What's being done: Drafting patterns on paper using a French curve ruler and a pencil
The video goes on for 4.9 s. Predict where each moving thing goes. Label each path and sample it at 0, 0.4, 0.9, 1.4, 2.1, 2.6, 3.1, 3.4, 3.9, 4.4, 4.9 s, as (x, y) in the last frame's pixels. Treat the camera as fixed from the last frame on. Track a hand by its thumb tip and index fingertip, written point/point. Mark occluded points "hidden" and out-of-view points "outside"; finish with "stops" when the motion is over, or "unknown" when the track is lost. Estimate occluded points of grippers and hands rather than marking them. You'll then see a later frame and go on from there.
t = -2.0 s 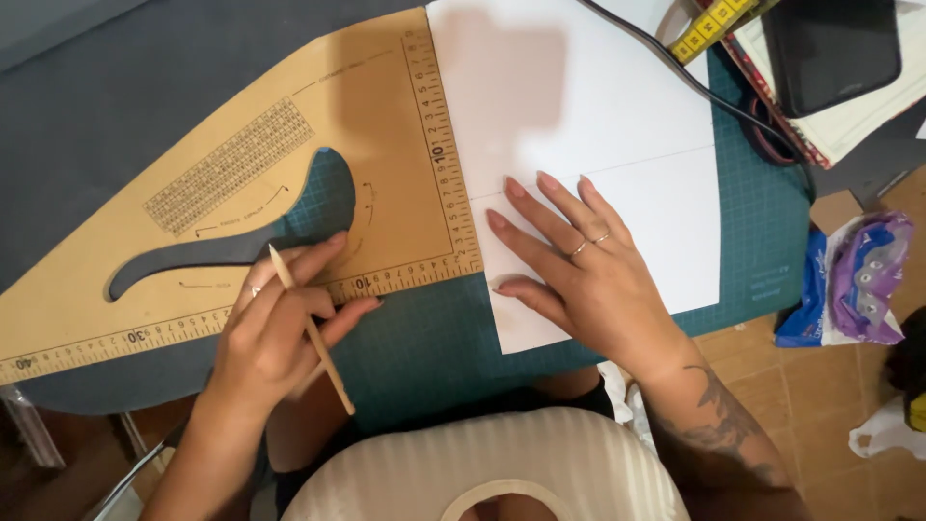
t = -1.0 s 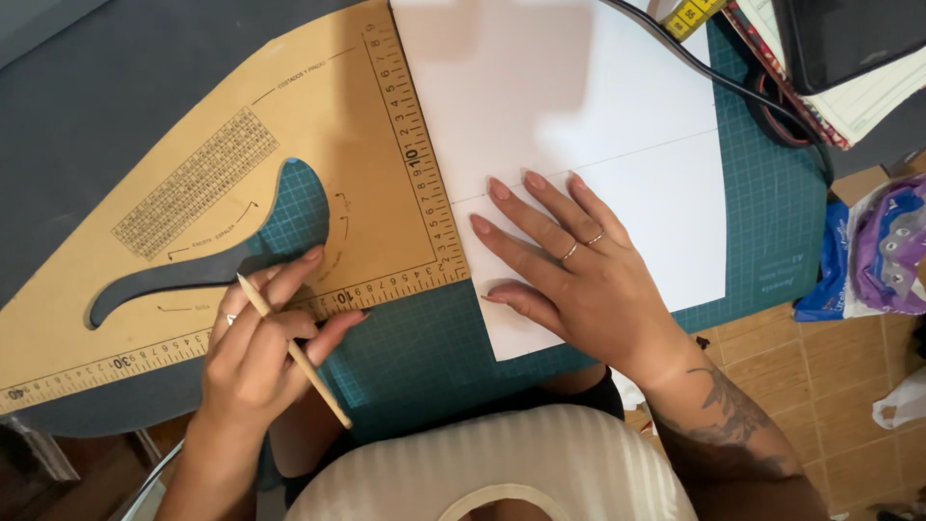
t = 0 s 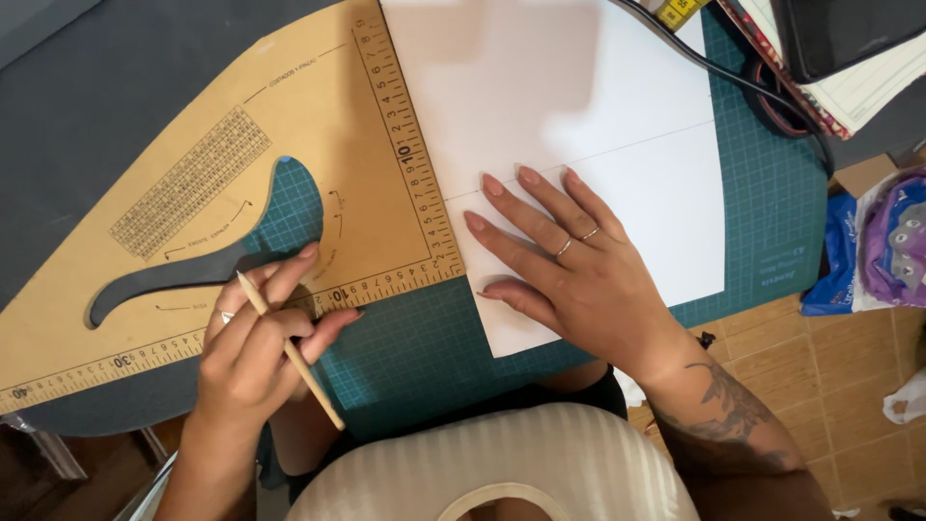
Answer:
tan triangular French curve ruler: (223, 232) (223, 232) (224, 234) (241, 211) stops
wooden pencil: (289, 350) (288, 352) (289, 354) (274, 382) (509, 61) (517, 63) (538, 67) (537, 65) (541, 70) (545, 83) (547, 80)
left hand: (358, 318)/(302, 332) (357, 319)/(302, 337) (356, 325)/(300, 337) (348, 370)/(301, 329) (534, 150)/(429, 134) (531, 153)/(428, 135) (529, 162)/(429, 133) (528, 160)/(429, 132) (527, 160)/(436, 132) stops
right hand: (478, 289)/(468, 222) (477, 287)/(467, 220) (476, 289)/(468, 219) (460, 320)/(439, 251) (460, 308)/(435, 252) (462, 303)/(435, 253) (453, 317)/(437, 254) stops

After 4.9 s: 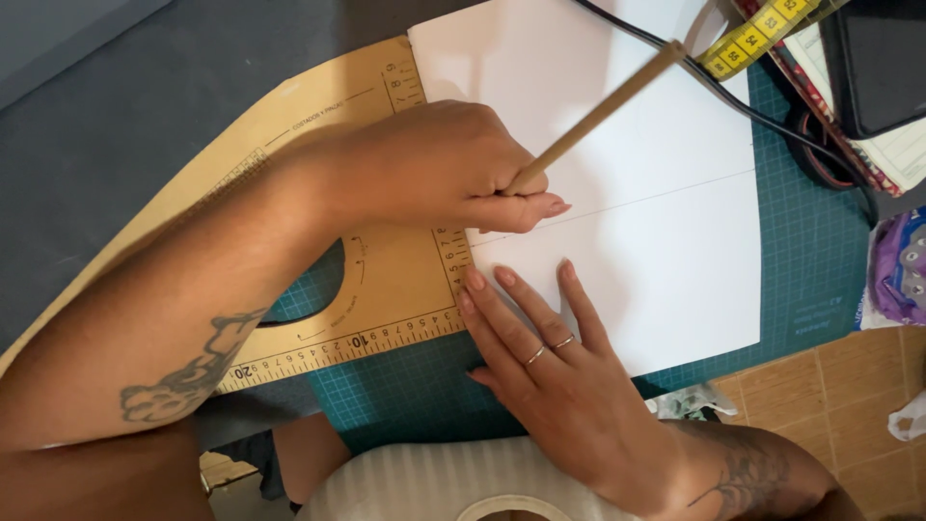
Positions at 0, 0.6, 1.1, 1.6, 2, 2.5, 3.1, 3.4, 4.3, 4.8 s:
tan triangular French curve ruler: (260, 242) (260, 242) (260, 242) (166, 293) (176, 284) (214, 270) (255, 202) (247, 216) (249, 221) (236, 198)
wooden pencil: (582, 129) (582, 126) (341, 353) (221, 452) (221, 478) (264, 432) (312, 366) (301, 375) (296, 380) (277, 352)
white drafting paper sheet: (613, 207) (613, 207) (613, 207) (573, 239) (489, 280) (429, 254) stops
green cutting mat: (457, 362) (457, 362) (457, 362) (434, 439) (346, 430) (291, 395) stops
left hand: (561, 211)/(465, 184) (561, 207)/(465, 183) (445, 262)/(434, 275) (283, 397)/(199, 377) (296, 430)/(207, 416) (323, 394)/(289, 378) (365, 329)/(347, 306) (357, 337)/(329, 307) (359, 337)/(321, 315) (344, 324)/(308, 295)
right hand: (469, 361)/(459, 298) (470, 364)/(461, 296) (515, 402)/(502, 323) (589, 488)/(534, 467) outside/(437, 506) outside/(410, 516) (444, 514)/(409, 507) outside/(450, 520) (562, 408)/(549, 350) (528, 334)/(535, 306)

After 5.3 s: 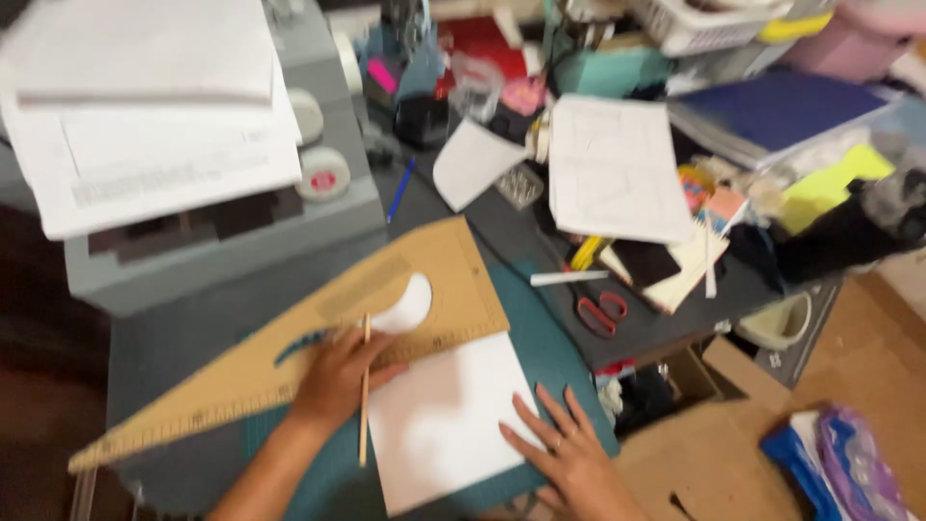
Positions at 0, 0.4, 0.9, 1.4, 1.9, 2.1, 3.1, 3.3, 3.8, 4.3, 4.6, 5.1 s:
wooden pencil: (365, 389) (362, 386) (346, 389) (280, 418) stops
left hand: (404, 367)/(393, 338) (400, 368)/(388, 339) (384, 377)/(374, 337) (321, 392)/(313, 360) (321, 389)/(312, 361) (318, 392)/(312, 368) stops
right hand: (529, 490)/(500, 426) (514, 513)/(501, 424) (495, 361)/(492, 311) (500, 346)/(487, 321) (498, 345)/(487, 317) (501, 346)/(492, 312) (503, 351)/(498, 310) (502, 351)/(497, 309) (500, 350)/(489, 317) stops

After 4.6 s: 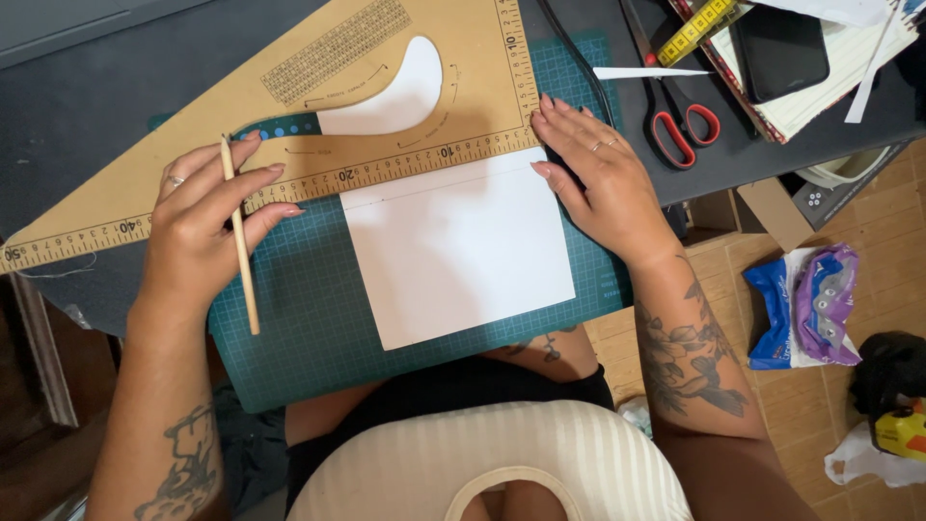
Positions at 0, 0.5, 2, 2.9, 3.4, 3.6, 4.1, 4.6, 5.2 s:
wooden pencil: (240, 234) (239, 234) (243, 234) (244, 233) (419, 298) (504, 252) (517, 230) (508, 230) (341, 282)
left hand: (295, 212)/(277, 172) (294, 212)/(277, 171) (296, 208)/(276, 173) (301, 209)/(276, 176) (466, 230)/(450, 243) (537, 229)/(534, 200) (549, 198)/(540, 176) (533, 202)/(527, 181) (348, 238)/(347, 231)
right hand: (539, 167)/(534, 118) (538, 168)/(535, 118) (542, 165)/(534, 120) (542, 166)/(534, 117) (501, 126)/(485, 28) (504, 144)/(483, 37) (499, 145)/(476, 34) (499, 145)/(476, 36) (509, 138)/(485, 34)

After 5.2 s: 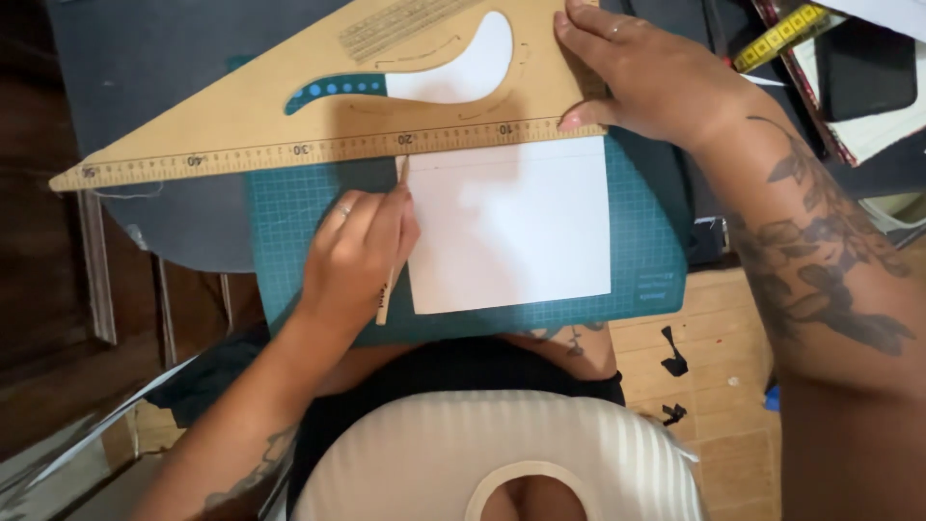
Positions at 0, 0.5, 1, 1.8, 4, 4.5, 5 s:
wooden pencil: (392, 240) (292, 315) (212, 326) hidden hidden (351, 240) (347, 173)
left hand: (406, 199)/(405, 192) (310, 311)/(323, 242) (252, 418)/(284, 383) unknown
right hand: (571, 126)/(563, 20) (575, 133)/(581, 34) (748, 275)/(687, 347) (686, 415)/(619, 430) unknown

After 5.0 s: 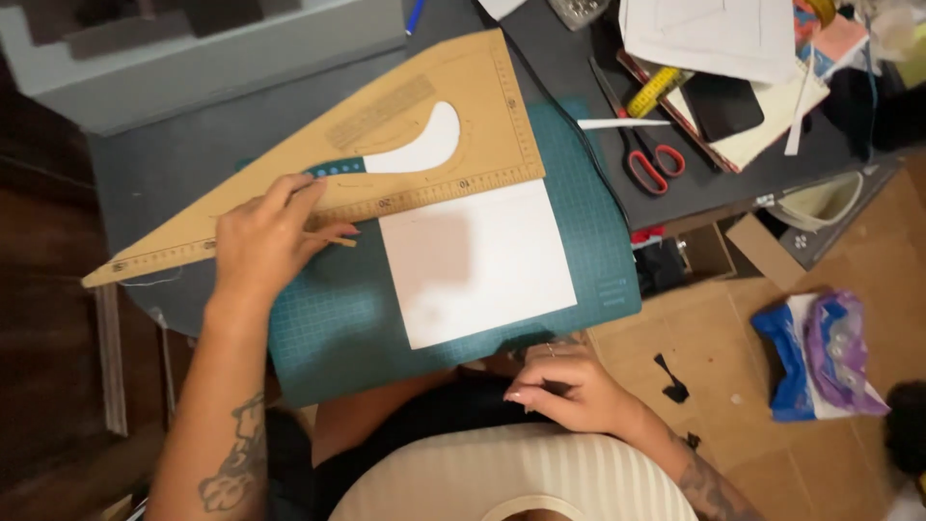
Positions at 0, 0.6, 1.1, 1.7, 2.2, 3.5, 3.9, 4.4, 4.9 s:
wooden pencil: (327, 237) (308, 224) (304, 218) (305, 138) (281, 111) stops
blue pen: (415, 14) hidden hidden (410, 49) hidden (485, 97) (515, 147) stops
left hand: (337, 216)/(323, 186) (348, 227)/(310, 172) (334, 220)/(308, 176) (321, 143)/(294, 123) (404, 171)/(384, 81) (548, 112)/(537, 161) (562, 173)/(526, 197) stops
right hand: (511, 392)/(511, 401) (519, 370)/(524, 378) (574, 305)/(571, 301) (421, 50)/(410, 30) unknown

